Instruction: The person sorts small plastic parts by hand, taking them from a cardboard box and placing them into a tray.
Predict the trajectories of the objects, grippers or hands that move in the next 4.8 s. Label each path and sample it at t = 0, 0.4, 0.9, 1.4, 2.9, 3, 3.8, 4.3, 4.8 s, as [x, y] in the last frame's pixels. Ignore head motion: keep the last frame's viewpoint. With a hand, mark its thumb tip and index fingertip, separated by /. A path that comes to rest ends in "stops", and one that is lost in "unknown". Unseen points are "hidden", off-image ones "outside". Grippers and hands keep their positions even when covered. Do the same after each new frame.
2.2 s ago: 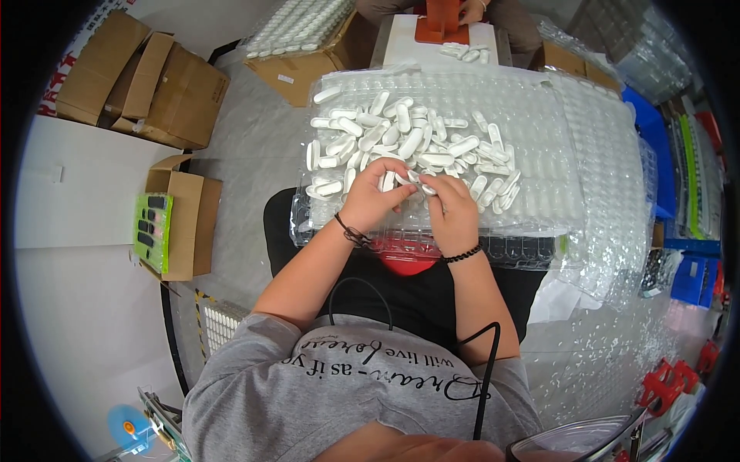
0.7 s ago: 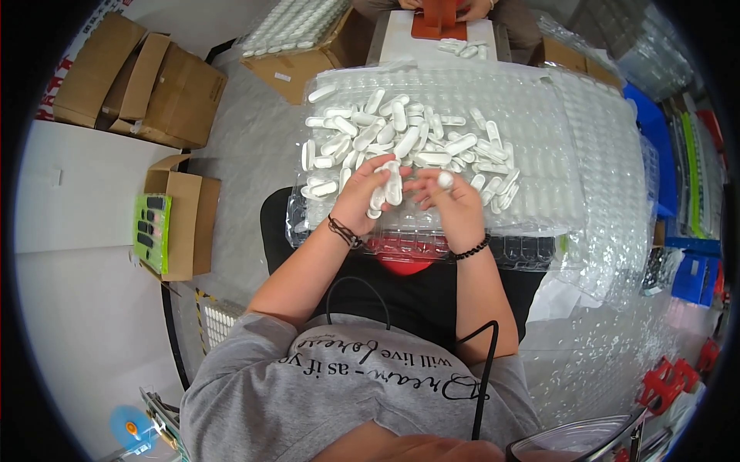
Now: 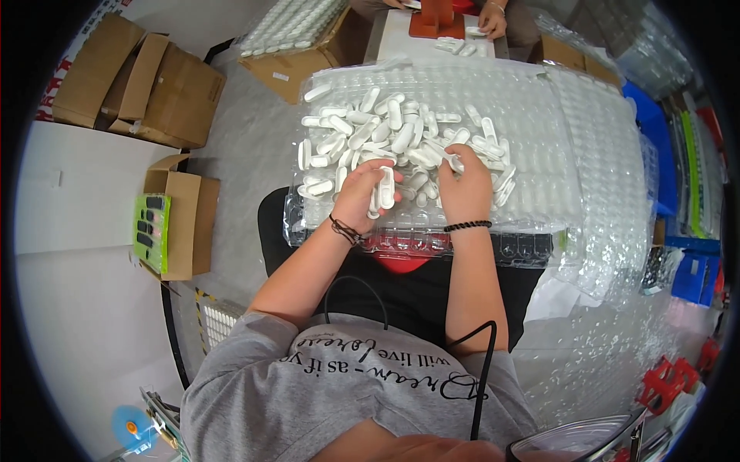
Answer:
bunch of white oval plastic shells: [383, 189] [380, 187] [373, 173] [363, 188] [391, 196] [393, 200] [396, 204] [393, 197] [387, 189]
left hand: [381, 176]/[391, 164] [378, 164]/[384, 157] [373, 161]/[371, 150] [386, 202]/[381, 182] [393, 191]/[407, 173] [397, 191]/[409, 177] [403, 192]/[414, 183] [399, 186]/[408, 179] [399, 185]/[406, 169]
right hand: [446, 169]/[449, 158] [419, 183]/[414, 171] [388, 198]/[396, 184] [409, 205]/[413, 192] [407, 206]/[414, 179] [402, 209]/[407, 177] [424, 194]/[434, 167] [405, 210]/[403, 170] [404, 204]/[406, 192]

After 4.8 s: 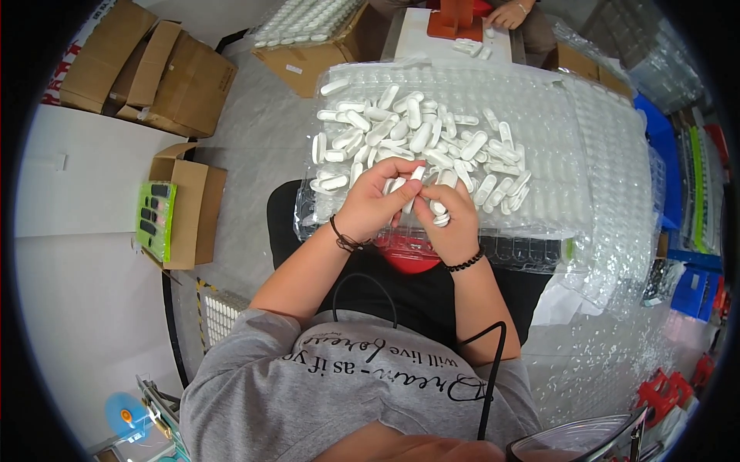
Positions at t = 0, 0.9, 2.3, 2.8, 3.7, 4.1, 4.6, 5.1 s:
bunch of white oval plastic shells: [404, 188] [401, 196] [400, 188] [398, 192] [389, 189] [385, 181] [389, 185] [391, 186]
right hand: [419, 204]/[423, 193] [430, 200]/[435, 186] [423, 197]/[421, 185] [415, 202]/[415, 190] [427, 195]/[429, 173] [434, 190]/[436, 174] [425, 198]/[427, 176] [423, 198]/[425, 175]

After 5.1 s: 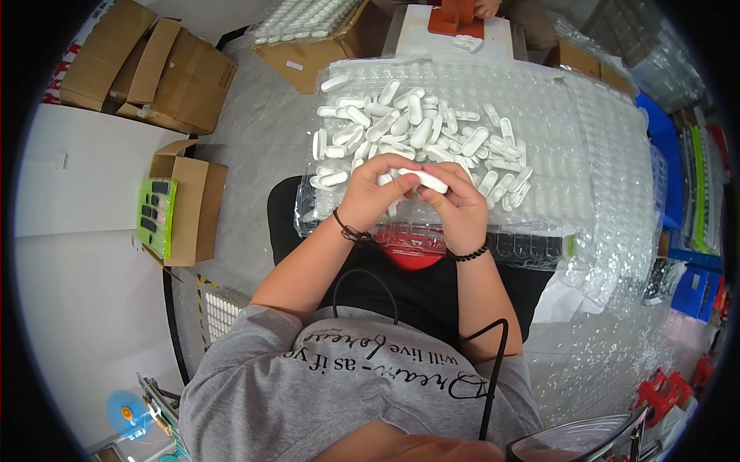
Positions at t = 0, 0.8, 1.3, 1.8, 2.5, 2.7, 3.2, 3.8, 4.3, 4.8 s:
bunch of white oval plastic shells: [391, 181] [406, 215] [397, 197] [404, 200] [400, 194] [403, 191] [401, 192] [400, 192] [412, 184] [413, 186]
left hand: [416, 185]/[418, 174] [419, 190]/[426, 190] [414, 185]/[424, 170] [422, 186]/[431, 171] [418, 192]/[426, 171] [417, 187]/[424, 167] [415, 188]/[424, 166] [417, 187]/[424, 164] [420, 168]/[426, 151] [422, 174]/[427, 153]
right hand: [423, 194]/[425, 171] [431, 193]/[428, 182] [410, 212]/[419, 186] [432, 189]/[436, 184] [427, 202]/[421, 188] [431, 192]/[427, 181] [423, 195]/[421, 185] [423, 193]/[422, 185] [436, 186]/[434, 179] [430, 194]/[431, 195]

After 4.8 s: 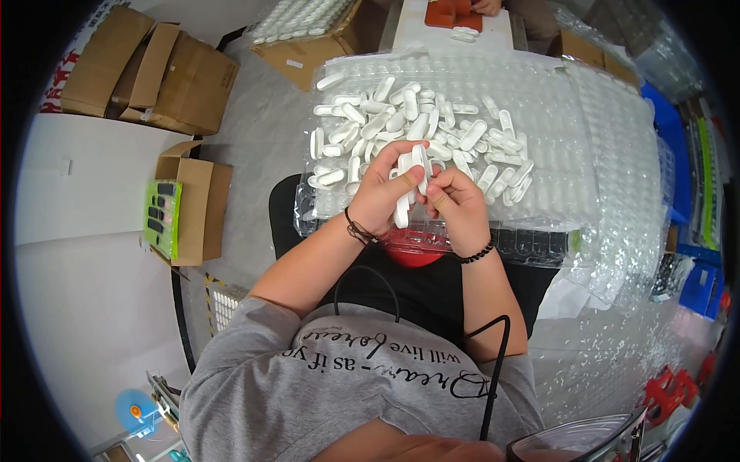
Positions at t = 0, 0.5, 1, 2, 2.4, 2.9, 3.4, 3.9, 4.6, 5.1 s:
bunch of white oval plastic shells: [409, 182] [406, 175] [424, 142] [442, 33] [471, 35] [471, 35] [471, 35] hidden hidden hidden
white oval plastic shell half: hidden hidden hidden hidden [502, 154] [523, 167] [522, 162] [526, 155] [471, 173] [470, 154]
left hand: [419, 171]/[424, 149] [419, 175]/[412, 148] [438, 149]/[435, 133] [436, 21]/[430, 24] [464, 94]/[465, 81] [463, 129]/[469, 115] [475, 165]/[490, 148] [483, 162]/[500, 152] [458, 146]/[467, 133] [465, 158]/[471, 135]
right hand: [428, 190]/[429, 192] [429, 187]/[435, 176] [454, 173]/[468, 148] [472, 188]/[489, 159] [496, 184]/[499, 157] [520, 177]/[537, 149] [519, 166]/[532, 151] [524, 159]/[534, 148] [478, 178]/[471, 165] [476, 161]/[482, 153]

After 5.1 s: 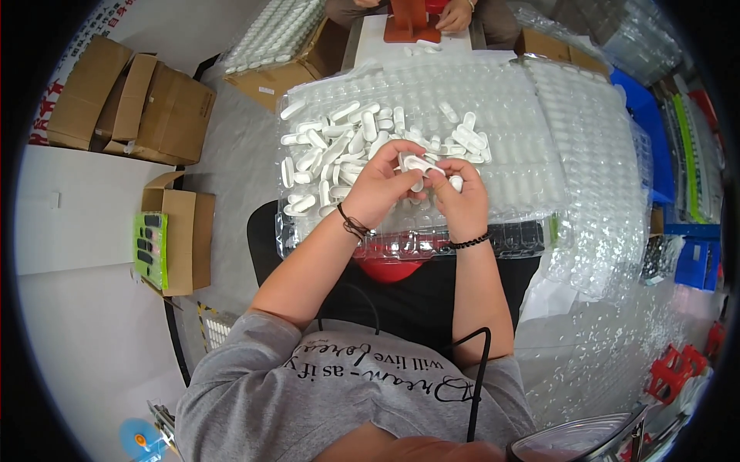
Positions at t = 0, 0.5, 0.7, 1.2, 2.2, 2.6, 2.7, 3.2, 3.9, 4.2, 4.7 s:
white oval plastic shell half: [427, 167] [431, 175] [428, 176] [427, 177] [485, 169] [497, 165] [497, 166] [480, 157] [454, 160] [446, 172] [446, 167]
white oval plastic cover: hidden hidden hidden hidden hidden hidden hidden [372, 126] [440, 169] [432, 171] [427, 153]
white oval plastic shell: hidden hidden hidden hidden hidden hidden hidden hidden [418, 171] [416, 178] [396, 160]
left hand: [420, 173]/[425, 149] [418, 169]/[429, 159] [423, 181]/[437, 167] [414, 183]/[431, 175] [421, 179]/[424, 168] [444, 193]/[450, 181] [444, 196]/[451, 184] [375, 138]/[366, 136] [438, 180]/[443, 164] [445, 188]/[444, 173] [421, 167]/[419, 152]
right hand: [434, 174]/[439, 165] [438, 178]/[442, 170] [434, 179]/[441, 170] [432, 182]/[440, 176] [479, 171]/[495, 152] [500, 165]/[511, 156] [500, 166]/[509, 158] [484, 164]/[489, 155] [456, 170]/[456, 162] [450, 178]/[454, 170] [453, 171]/[456, 165]

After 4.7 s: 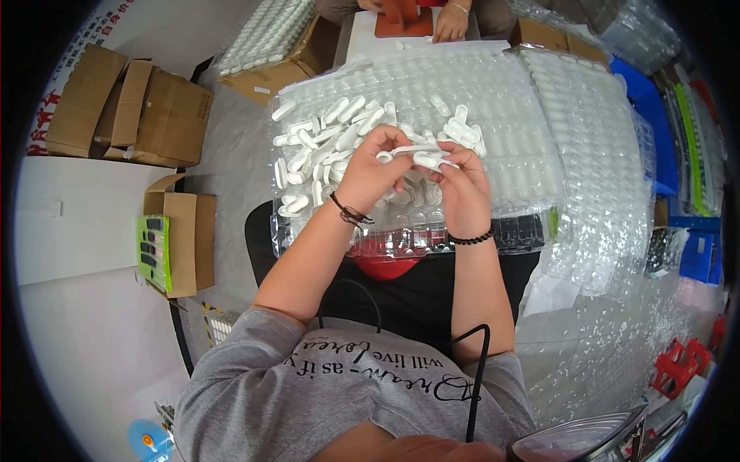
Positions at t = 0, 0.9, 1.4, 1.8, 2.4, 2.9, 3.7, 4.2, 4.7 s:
white oval plastic shell half: [436, 163] [424, 168] [409, 105] [397, 79] [410, 77] stops
white oval plastic cover: [415, 149] [424, 164] [409, 102] [397, 79] [410, 77] stops
white oval plastic shell: [384, 157] [393, 169] [378, 134] [386, 97] [388, 83] stops
white oval plastic shell half: hidden hidden hidden hidden [456, 160] [453, 149] [452, 155] [438, 160] [423, 169]
white oval plastic cover: hidden hidden hidden hidden hidden [369, 135] [421, 163] [418, 149] [422, 164]
left hand: [411, 163]/[408, 148] [417, 176]/[429, 163] [397, 106]/[401, 99] [396, 75]/[394, 73] [365, 114]/[362, 99] [379, 140]/[369, 137] [419, 174]/[425, 156] [415, 155]/[422, 136] [419, 170]/[427, 157]
right hand: [444, 166]/[447, 160] [431, 172]/[437, 160] [441, 164]/[453, 147] [448, 174]/[458, 153] [458, 171]/[456, 157] [463, 159]/[463, 153] [461, 157]/[457, 150] [443, 167]/[444, 162] [432, 171]/[439, 157]

